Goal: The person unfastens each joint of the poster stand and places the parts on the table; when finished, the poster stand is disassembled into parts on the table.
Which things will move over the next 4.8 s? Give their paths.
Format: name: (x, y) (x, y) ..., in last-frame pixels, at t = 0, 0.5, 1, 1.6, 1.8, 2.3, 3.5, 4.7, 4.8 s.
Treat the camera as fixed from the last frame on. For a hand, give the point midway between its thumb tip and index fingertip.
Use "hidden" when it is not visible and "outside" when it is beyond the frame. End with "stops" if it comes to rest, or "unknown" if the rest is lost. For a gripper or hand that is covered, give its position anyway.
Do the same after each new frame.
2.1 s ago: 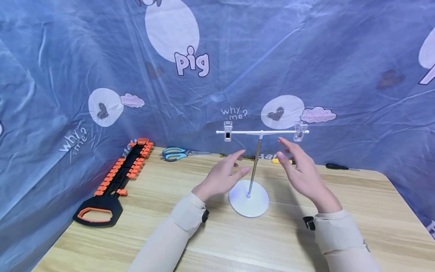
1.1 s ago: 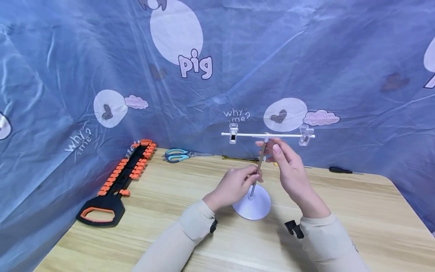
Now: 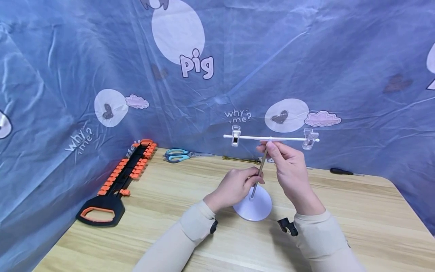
white crossbar with clear clips: (271, 138) (271, 139) (271, 139) (271, 140) (271, 140) (271, 140) (272, 140) (293, 135) (300, 134)
right hand: (269, 144) (268, 144) (269, 144) (268, 145) (268, 145) (268, 144) (269, 145) (287, 134) (294, 133)

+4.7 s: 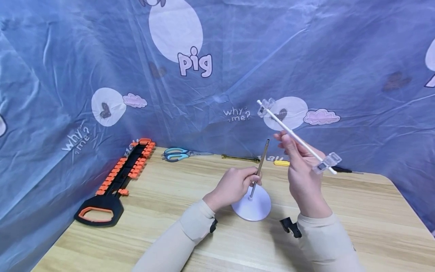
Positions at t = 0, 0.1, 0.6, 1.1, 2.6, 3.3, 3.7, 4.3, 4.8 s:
white crossbar with clear clips: (292, 134) (300, 133) (318, 133) (332, 140) (300, 164) (288, 177) (285, 180) (284, 184) (282, 193)
right hand: (286, 133) (294, 132) (312, 133) (327, 139) (306, 167) (295, 179) (293, 182) (291, 185) (289, 194)

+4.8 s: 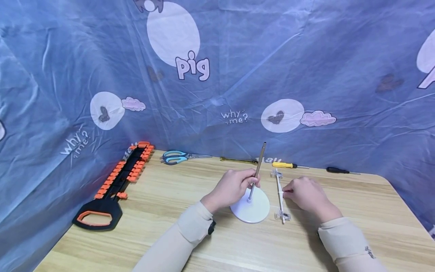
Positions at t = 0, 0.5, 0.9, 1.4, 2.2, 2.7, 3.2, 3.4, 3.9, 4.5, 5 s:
right hand: (287, 195) (288, 195) (289, 195) (290, 195) (291, 195) (291, 192) (276, 184) (272, 184) (258, 195) (257, 204) (256, 205)

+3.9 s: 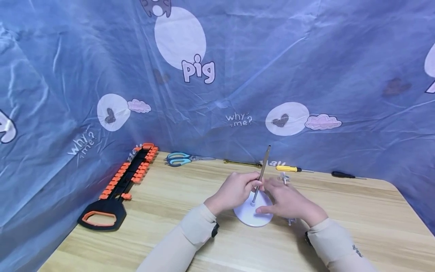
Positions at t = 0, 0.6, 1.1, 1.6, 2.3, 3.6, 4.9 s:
thin metal stand pole: (262, 174) (262, 174) (262, 173) (261, 172) (244, 154) (229, 157) (223, 189)
left hand: (268, 186) (268, 185) (268, 185) (267, 185) (255, 163) (236, 161) (225, 189)
right hand: (262, 197) (261, 207) stops

